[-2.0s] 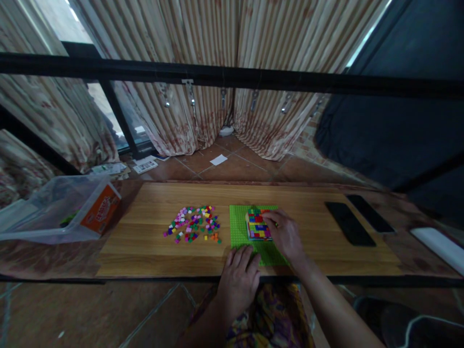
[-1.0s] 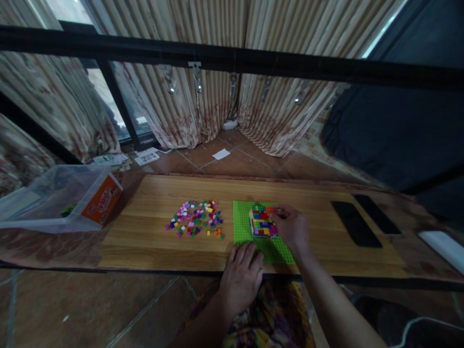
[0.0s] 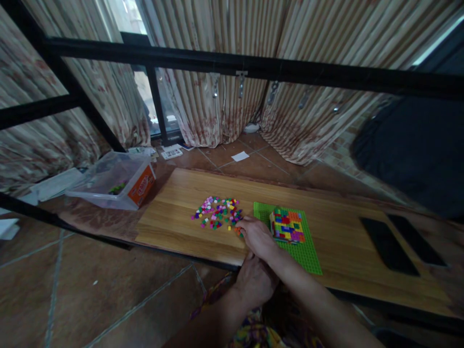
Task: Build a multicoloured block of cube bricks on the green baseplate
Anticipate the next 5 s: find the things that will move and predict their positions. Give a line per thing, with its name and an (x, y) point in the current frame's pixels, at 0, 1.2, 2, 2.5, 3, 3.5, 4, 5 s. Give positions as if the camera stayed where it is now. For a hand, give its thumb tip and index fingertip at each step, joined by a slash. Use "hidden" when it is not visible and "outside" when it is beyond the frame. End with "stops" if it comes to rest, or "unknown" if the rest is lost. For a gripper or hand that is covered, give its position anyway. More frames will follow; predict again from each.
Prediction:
small green cube brick: (241, 233) (241, 233) (241, 233) (241, 233) (241, 231) (247, 226) (255, 230) (294, 219)
right hand: (242, 229)/(236, 234) (294, 220)/(291, 222) (295, 221)/(289, 223) (256, 230)/(252, 231) (242, 230)/(240, 232) (248, 225)/(245, 228) (258, 229)/(254, 229) (297, 220)/(292, 215)

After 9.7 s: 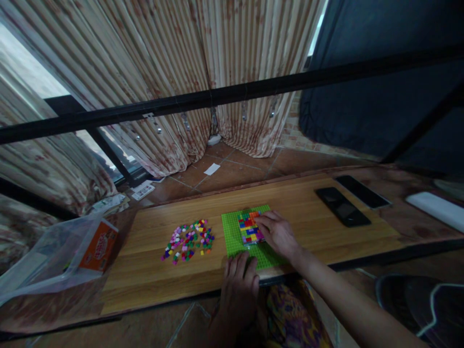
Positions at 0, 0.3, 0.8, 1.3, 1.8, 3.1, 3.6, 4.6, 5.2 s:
small orange cube brick: (209, 251) (209, 251) (209, 251) (207, 254) (261, 222) hidden hidden hidden hidden
left hand: (253, 275)/(258, 260) (253, 275)/(257, 260) (257, 280)/(259, 265) (256, 278)/(259, 263) (257, 277)/(259, 261) (257, 280)/(258, 263) (186, 290)/(188, 274) (237, 217)/(239, 208) (257, 217)/(259, 216)
right hand: (258, 223)/(252, 225) (259, 223)/(252, 225) (218, 256)/(213, 260) (212, 257)/(208, 262) (262, 223)/(257, 224) (248, 228)/(241, 222) (211, 249)/(207, 252) (260, 220)/(258, 219) (259, 219)/(259, 215)

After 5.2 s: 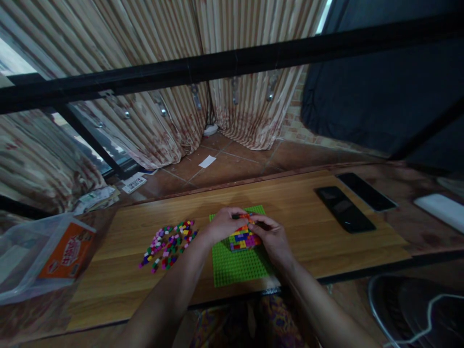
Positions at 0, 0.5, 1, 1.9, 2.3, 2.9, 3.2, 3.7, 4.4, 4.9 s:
left hand: (248, 221)/(250, 219) (242, 219)/(244, 213) (161, 272)/(165, 267) (162, 280)/(168, 273) stops
right hand: (250, 225)/(250, 219) (254, 224)/(255, 217) (205, 265)/(199, 267) (203, 260)/(199, 263) (256, 228)/(257, 227) (253, 225)/(253, 222) (256, 216)/(257, 214) (245, 218)/(248, 214) (215, 239)/(214, 236) (191, 255)/(185, 258)

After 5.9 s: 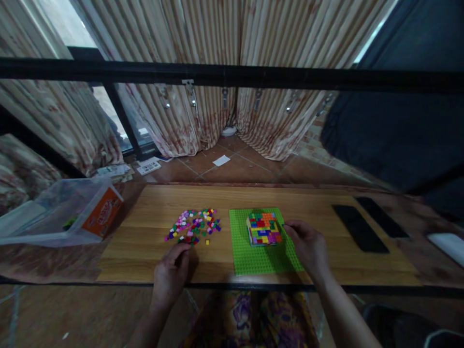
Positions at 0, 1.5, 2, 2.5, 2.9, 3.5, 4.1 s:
right hand: (284, 226)/(284, 226) (272, 223)/(276, 223) (213, 253)/(208, 256) (215, 242)/(210, 246) (214, 227)/(209, 223) (213, 232)/(207, 233) (230, 236)/(225, 235)

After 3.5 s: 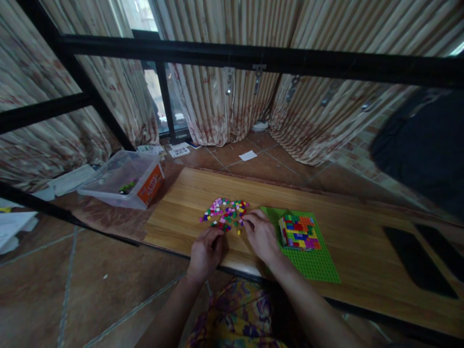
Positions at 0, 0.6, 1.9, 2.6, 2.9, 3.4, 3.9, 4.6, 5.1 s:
right hand: (246, 222)/(240, 222) (269, 230)/(263, 228) (313, 227)/(312, 225) (315, 227)/(311, 229) (308, 219)/(302, 223) (306, 220)/(303, 220) (306, 240)/(299, 237) (254, 224)/(248, 219) (318, 229)/(313, 229)

